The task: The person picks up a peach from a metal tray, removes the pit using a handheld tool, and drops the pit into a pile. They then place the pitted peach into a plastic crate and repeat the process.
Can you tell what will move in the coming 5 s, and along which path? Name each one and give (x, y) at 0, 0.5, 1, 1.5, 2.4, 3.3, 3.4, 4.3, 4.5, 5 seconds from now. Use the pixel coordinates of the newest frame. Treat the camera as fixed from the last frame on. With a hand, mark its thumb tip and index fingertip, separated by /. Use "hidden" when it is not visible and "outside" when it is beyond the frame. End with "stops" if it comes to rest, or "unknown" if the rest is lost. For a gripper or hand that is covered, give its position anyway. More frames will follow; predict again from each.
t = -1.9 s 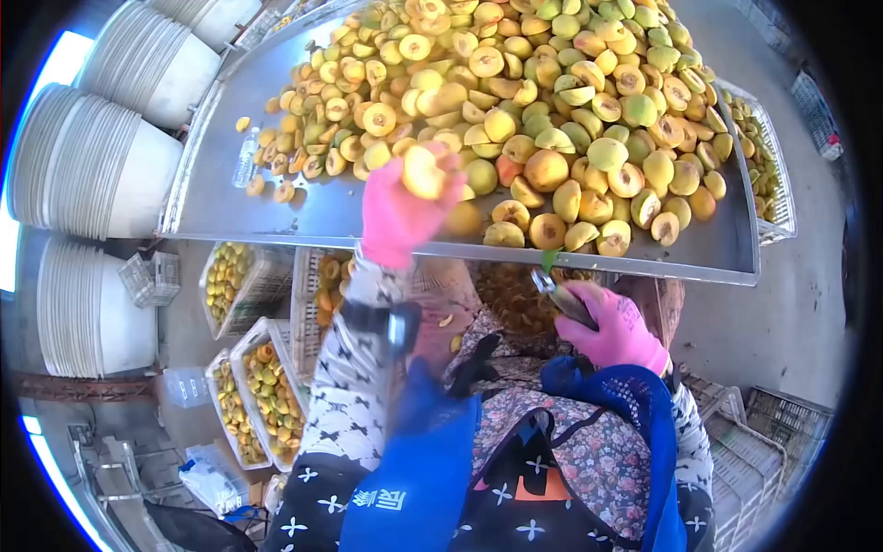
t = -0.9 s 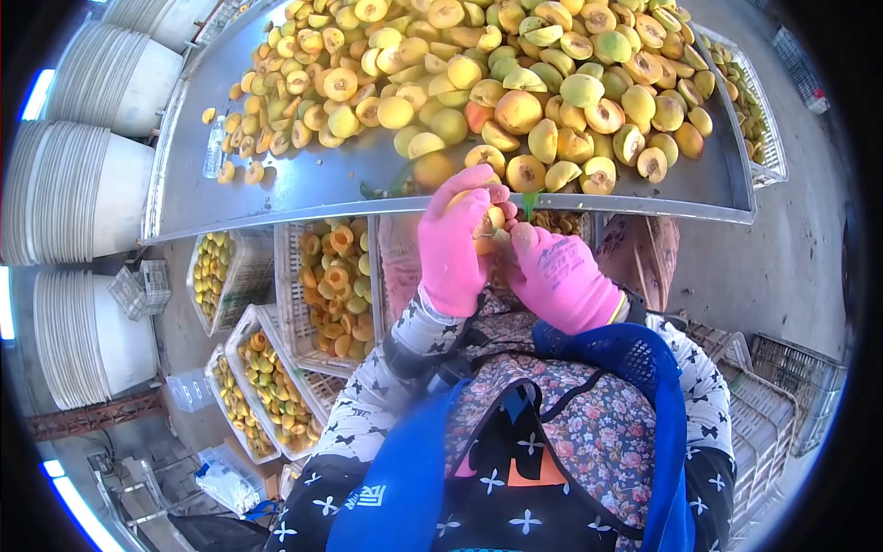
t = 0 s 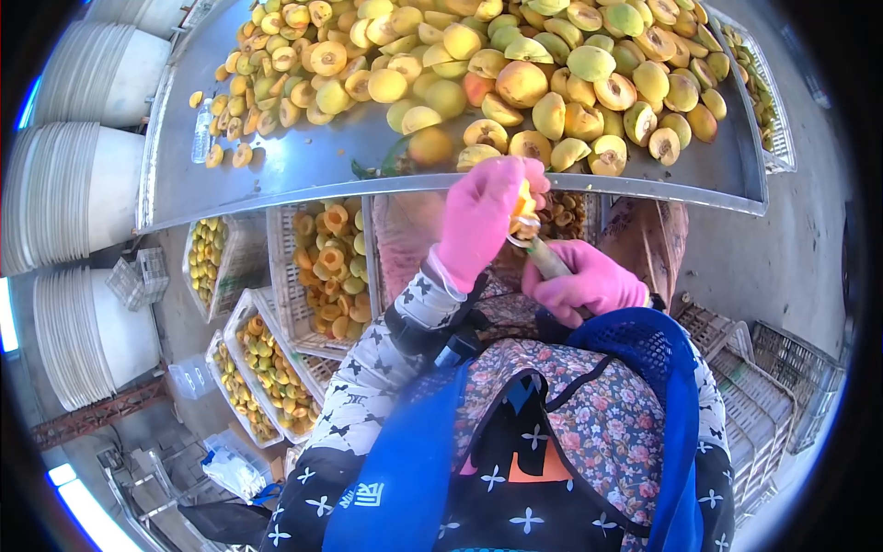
metal pitting tool: (544, 257) (548, 244) (508, 205) (513, 216) (519, 223) (514, 219) (515, 223) (531, 262) (526, 276) (600, 228)
yellow peach half: (421, 120) (446, 148) (474, 180) (496, 203) (494, 206) (489, 219) (491, 223) (511, 226) (496, 226) hidden
left hand: (522, 170)/(532, 169) (421, 133)/(402, 99) (443, 147)/(473, 121) (476, 160)/(494, 160) (506, 189)/(504, 156) (483, 186)/(483, 166) (491, 190)/(488, 170) (500, 167)/(535, 206) (494, 186)/(518, 218) (435, 154)/(423, 118)
right hand: (541, 298)/(536, 296) (556, 264)/(566, 247) (512, 230)/(526, 209) (521, 243)/(530, 223) (523, 248)/(528, 224) (520, 249)/(533, 229) (522, 252)/(533, 230) (526, 308)/(521, 303) (524, 322)/(522, 314) (607, 255)/(621, 237)

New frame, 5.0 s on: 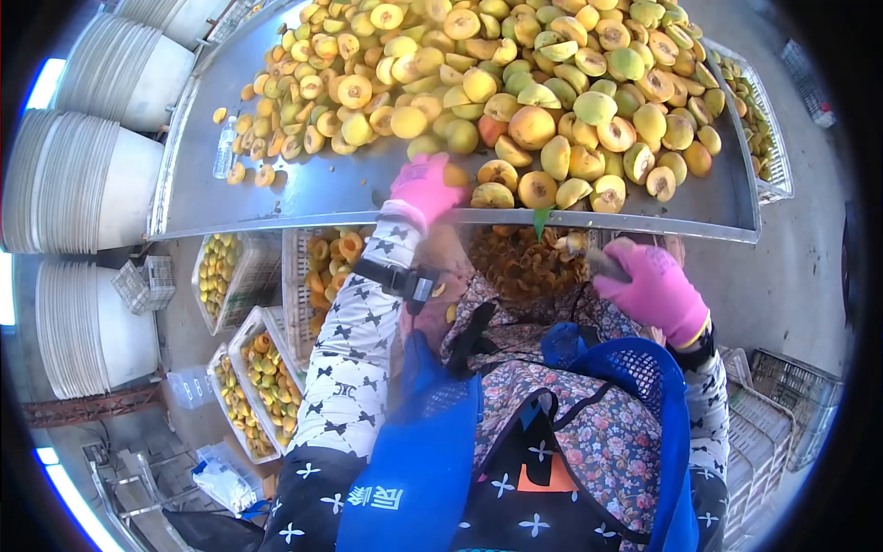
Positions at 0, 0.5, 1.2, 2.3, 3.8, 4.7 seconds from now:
metal pitting tool: (596, 259) (521, 235) (513, 266) (564, 308) (522, 236) (516, 250)
orange-yellow peach half: (451, 178) (461, 211) (497, 232) (479, 272) hidden hidden
yellow peach half: (493, 197) (493, 197) (493, 197) (493, 197) (494, 214) (488, 224)
left hand: (449, 191)/(439, 156) (418, 184)/(462, 163) (489, 205)/(497, 193) (485, 251)/(497, 252) (502, 209)/(500, 187) (451, 191)/(498, 184)
right hand: (602, 284)/(615, 267) (517, 261)/(529, 224) (504, 292)/(514, 270) (567, 325)/(569, 305) (527, 261)/(536, 238) (514, 275)/(522, 254)

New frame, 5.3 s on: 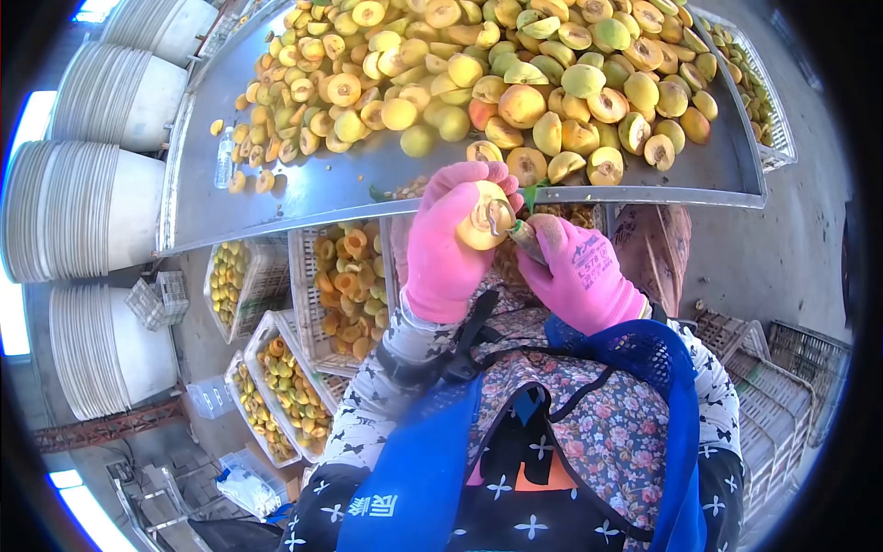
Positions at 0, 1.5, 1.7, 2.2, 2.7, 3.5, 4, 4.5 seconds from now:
metal pitting tool: (520, 233) (510, 249) (512, 251) (530, 258) (538, 276) (509, 211) (510, 239) (532, 246)
yellow peach half: (484, 215) (495, 220) (498, 220) (519, 226) hidden hidden hidden hidden
yellow peach half: (399, 113) (399, 113) (399, 113) (399, 113) (399, 113) (465, 192) (488, 199) (518, 211)
left hand: (460, 187)/(474, 167) (476, 177)/(496, 181) (485, 184)/(496, 181) (506, 186)/(526, 207) (339, 246)/(337, 243) (434, 166)/(477, 154) (479, 176)/(495, 170) (503, 164)/(528, 186)
right hand: (522, 252)/(535, 235) (501, 285)/(505, 278) (503, 291)/(499, 286) (529, 296)/(528, 293) (541, 305)/(542, 300) (508, 232)/(512, 207) (500, 267)/(505, 251) (523, 285)/(528, 285)

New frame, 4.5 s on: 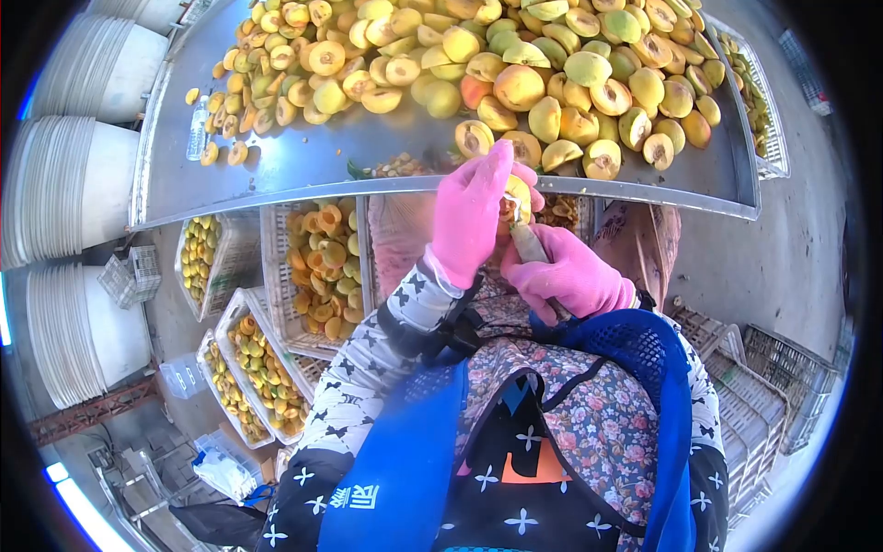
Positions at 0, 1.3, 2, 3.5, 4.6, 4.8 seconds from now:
metal pitting tool: (527, 241) (536, 259) (547, 149) (509, 224) (552, 258) (556, 262)
yellow peach half: hidden (358, 86) (505, 195) (503, 176) hidden hidden
left hand: (501, 149)/(526, 175) (388, 88)/(365, 93) (486, 181)/(508, 152) (486, 135)/(504, 144) (323, 282)/(301, 275) (338, 263)/(317, 244)
right hand: (516, 284)/(520, 282) (527, 284)/(537, 275) (525, 182)/(540, 151) (498, 254)/(502, 235) (574, 258)/(582, 241) (551, 280)/(559, 261)

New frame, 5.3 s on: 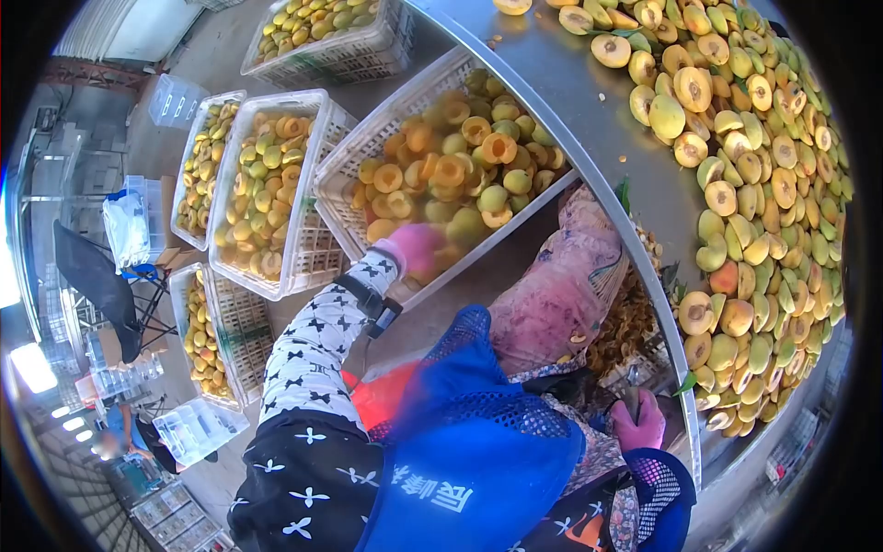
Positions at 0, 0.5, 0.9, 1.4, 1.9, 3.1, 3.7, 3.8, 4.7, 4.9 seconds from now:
metal pitting tool: (632, 400) (624, 402) (633, 409) (682, 436) (727, 462) (679, 423) (676, 410) (680, 415) (703, 423) (692, 422)
yellow peach half: (666, 116) (666, 116) (666, 116) (710, 242) (719, 432) (694, 412) (690, 406) (694, 415) (725, 438) (714, 436)
left hand: (437, 253)/(441, 241) (505, 171)/(496, 137) (669, 147)/(681, 97) (744, 228)/(734, 224) (744, 423)/(746, 404) (711, 420)/(719, 409) (709, 416)/(718, 398) (697, 438)/(718, 417) (746, 441)/(757, 425) (730, 447)/(745, 425)
right hand: (618, 406)/(635, 390) (611, 407)/(628, 392) (623, 420)/(638, 402) (666, 450)/(685, 428) (710, 470)/(732, 451) (660, 435)/(678, 428) (659, 423)/(678, 416) (665, 427)/(685, 420) (683, 432)/(714, 426) (670, 437)/(696, 429)

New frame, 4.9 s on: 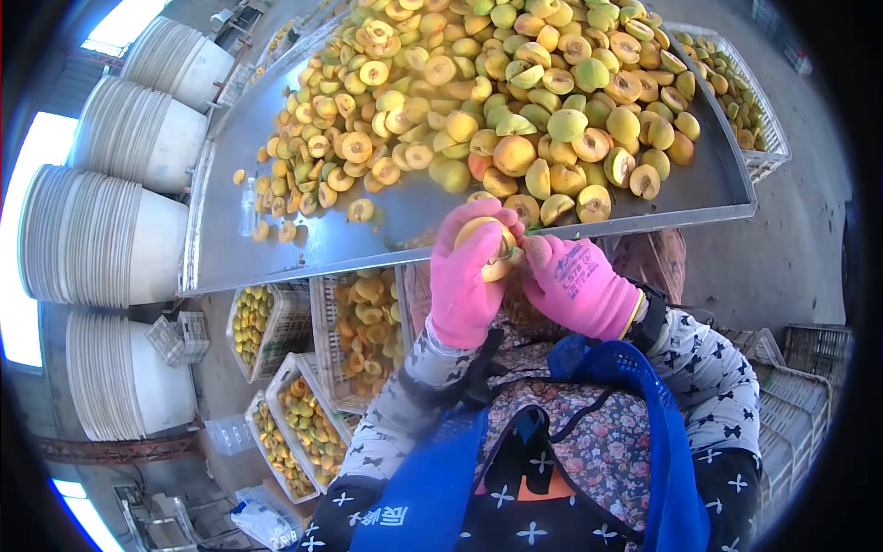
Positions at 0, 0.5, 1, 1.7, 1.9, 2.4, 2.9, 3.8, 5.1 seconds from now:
metal pitting tool: (516, 255) (505, 282) (521, 284) (573, 302) (567, 295) (564, 293) (548, 213) (529, 266) (560, 305)
yellow peach half: (488, 247) (491, 247) (505, 251) (462, 262) hidden hidden hidden hidden hidden
yellow peach half: (360, 210) (360, 210) (360, 210) (360, 210) (360, 210) (372, 218) (512, 249) (513, 254) hidden
left hand: (489, 232)/(491, 203) (492, 230)/(499, 216) (491, 215)/(525, 236) (469, 253)/(460, 240) (377, 285)/(373, 278) (373, 212)/(370, 204) (494, 235)/(508, 218) (510, 230)/(511, 214) (459, 221)/(439, 195)
right hand: (526, 282)/(529, 251) (501, 301)/(508, 279) (520, 327)/(519, 322) (571, 313)/(577, 297) (567, 311)/(576, 294) (561, 312)/(573, 296) (525, 241)/(536, 237) (528, 291)/(542, 270) (561, 325)/(572, 305)

